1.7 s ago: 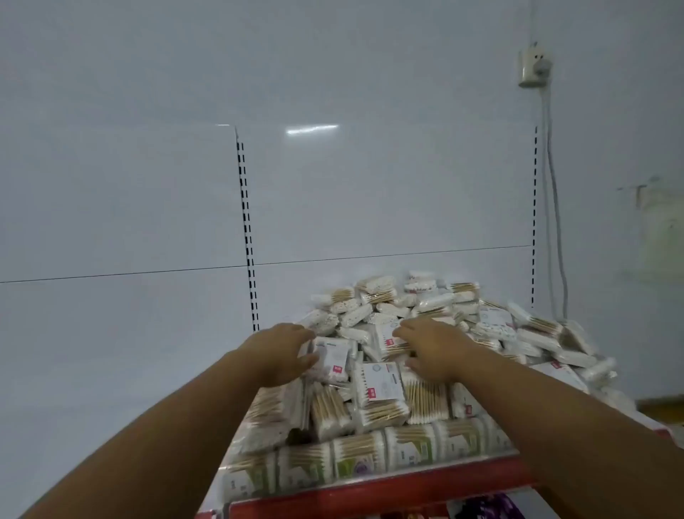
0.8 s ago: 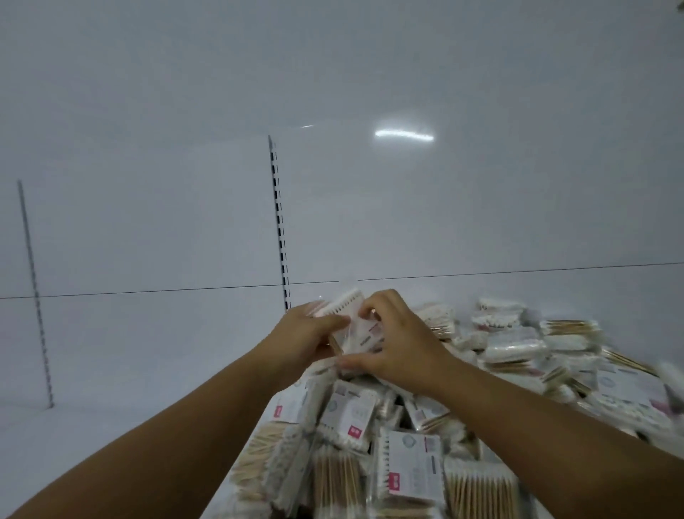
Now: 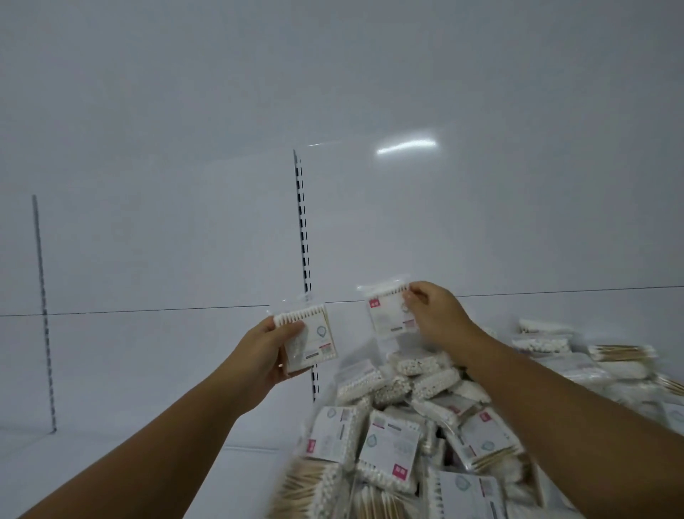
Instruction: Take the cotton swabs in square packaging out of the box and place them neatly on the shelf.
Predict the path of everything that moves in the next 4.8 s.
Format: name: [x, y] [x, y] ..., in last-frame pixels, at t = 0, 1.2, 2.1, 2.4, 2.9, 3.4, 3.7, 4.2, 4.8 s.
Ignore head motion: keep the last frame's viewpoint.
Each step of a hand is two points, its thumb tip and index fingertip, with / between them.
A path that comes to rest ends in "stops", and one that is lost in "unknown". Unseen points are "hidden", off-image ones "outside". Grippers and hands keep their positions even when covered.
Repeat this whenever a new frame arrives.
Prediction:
square cotton swab pack: hidden [203, 375] outside outside outside outside outside outside outside
square cotton swab pack: [307, 337] [237, 379] outside outside outside outside outside outside outside
square cotton swab pack: [390, 310] [270, 340] outside outside outside outside outside outside outside
left hand: [300, 326]/[308, 318] [234, 369]/[237, 360] outside outside outside outside outside outside outside
right hand: [404, 290]/[399, 302] [276, 363]/[278, 333] outside outside outside outside outside outside outside

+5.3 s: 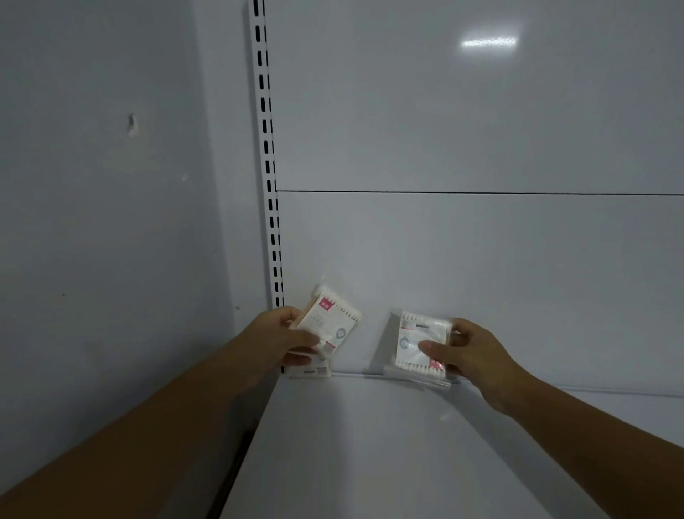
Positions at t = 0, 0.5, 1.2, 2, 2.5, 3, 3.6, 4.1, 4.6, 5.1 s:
square cotton swab pack: [326, 323] [359, 349] [363, 358] [357, 357] [343, 352] stops
square cotton swab pack: [422, 346] [419, 349] [483, 384] [404, 360] [391, 355] stops
left hand: [316, 340]/[313, 330] [356, 371]/[347, 353] [362, 371]/[348, 367] [351, 368]/[331, 371] [425, 393]/[403, 411] outside unknown
right hand: [421, 348]/[426, 333] [419, 357]/[435, 335] [488, 403]/[483, 369] [396, 370]/[416, 360] [592, 423]/[575, 362] unknown

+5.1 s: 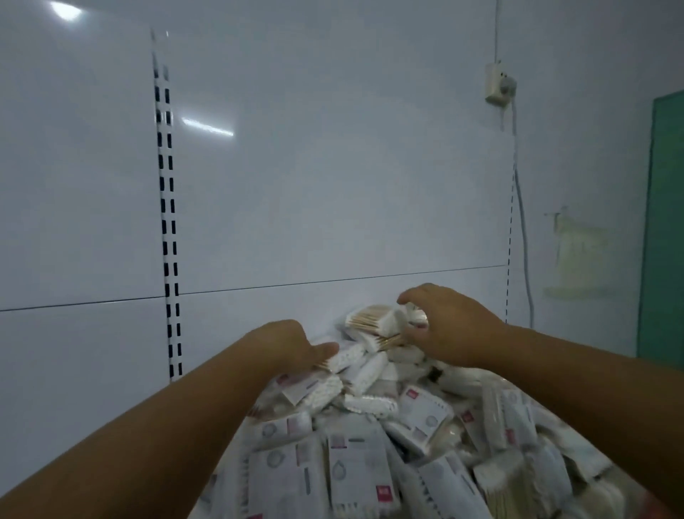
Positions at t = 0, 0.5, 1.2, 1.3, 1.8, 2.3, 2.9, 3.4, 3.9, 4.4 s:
square cotton swab pack: [342, 356] [327, 330] [331, 313] [323, 319] [253, 361] hidden hidden hidden hidden hidden
square cotton swab pack: [413, 318] [382, 272] [320, 279] [307, 286] [246, 316] hidden hidden hidden hidden hidden
square cotton swab pack: [374, 321] [374, 321] [374, 321] [375, 334] [322, 264] hidden hidden hidden hidden hidden
left hand: [337, 342]/[293, 365] [323, 340]/[305, 318] [322, 290]/[319, 277] [306, 295]/[305, 284] [245, 321]/[241, 313] unknown
right hand: [395, 322]/[391, 295] [395, 255]/[389, 271] [356, 288]/[346, 289] [383, 338]/[360, 308] [344, 283]/[321, 257] unknown

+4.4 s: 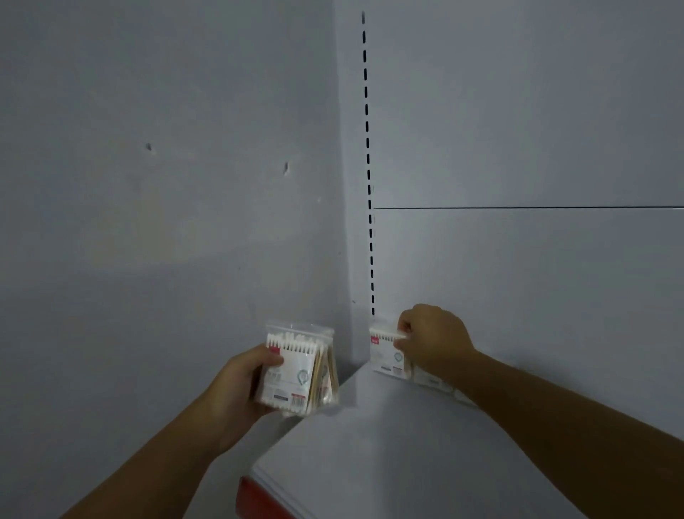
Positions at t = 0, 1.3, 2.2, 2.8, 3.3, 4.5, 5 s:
square cotton swab pack: [329, 375] [439, 378] hidden hidden hidden hidden hidden
square cotton swab pack: [291, 373] [495, 400] hidden hidden hidden hidden hidden
left hand: [279, 364]/[302, 355] [421, 383]/[416, 352] outside unknown
right hand: [394, 333]/[401, 326] [503, 412]/[500, 400] outside unknown

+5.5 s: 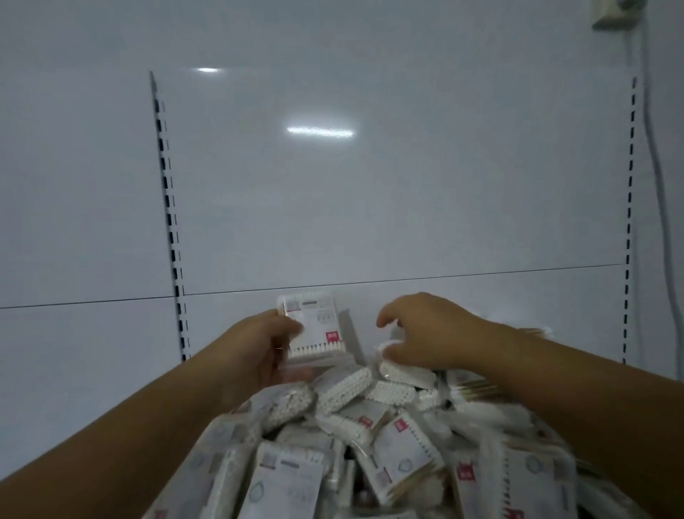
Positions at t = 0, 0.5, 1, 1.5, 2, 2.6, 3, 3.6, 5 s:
square cotton swab pack: [313, 326] [285, 310] [188, 320] outside hidden hidden hidden outside outside
square cotton swab pack: [393, 351] [339, 301] [225, 347] outside hidden hidden hidden outside outside
square cotton swab pack: [342, 387] [342, 387] [337, 387] [159, 349] hidden outside outside outside hidden
left hand: [299, 333]/[314, 323] [274, 307]/[287, 303] [207, 334]/[212, 320] outside unknown
right hand: [379, 348]/[373, 321] [332, 303]/[330, 291] [343, 388]/[316, 363] [171, 318]/[177, 332] outside outside outside outside outside

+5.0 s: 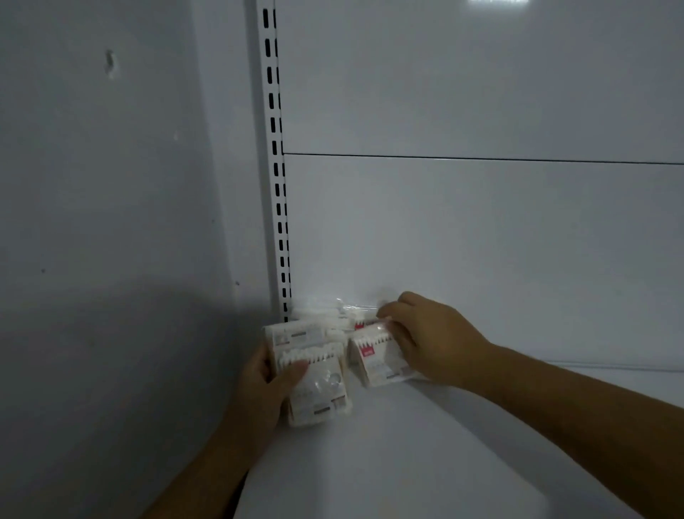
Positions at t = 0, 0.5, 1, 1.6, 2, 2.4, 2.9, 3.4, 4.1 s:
square cotton swab pack: [296, 336] [307, 341] [306, 326] [442, 358] [496, 361] [463, 379] [480, 332] [439, 365] hidden
square cotton swab pack: [316, 385] [319, 394] [363, 365] [391, 372] [397, 370] [398, 370] [399, 369] [393, 364] hidden
left hand: [304, 366]/[304, 345] [311, 371]/[311, 348] [297, 328]/[312, 319] [395, 360]/[430, 328] [394, 384]/[404, 357] [443, 383]/[446, 347] [411, 365]/[403, 306] [395, 367]/[396, 319] outside
right hand: [388, 318]/[374, 311] [371, 319]/[369, 310] [374, 366]/[392, 341] [444, 352]/[445, 303] [498, 374]/[522, 349] [524, 374]/[508, 350] [494, 328]/[503, 316] [462, 354]/[449, 319] unknown

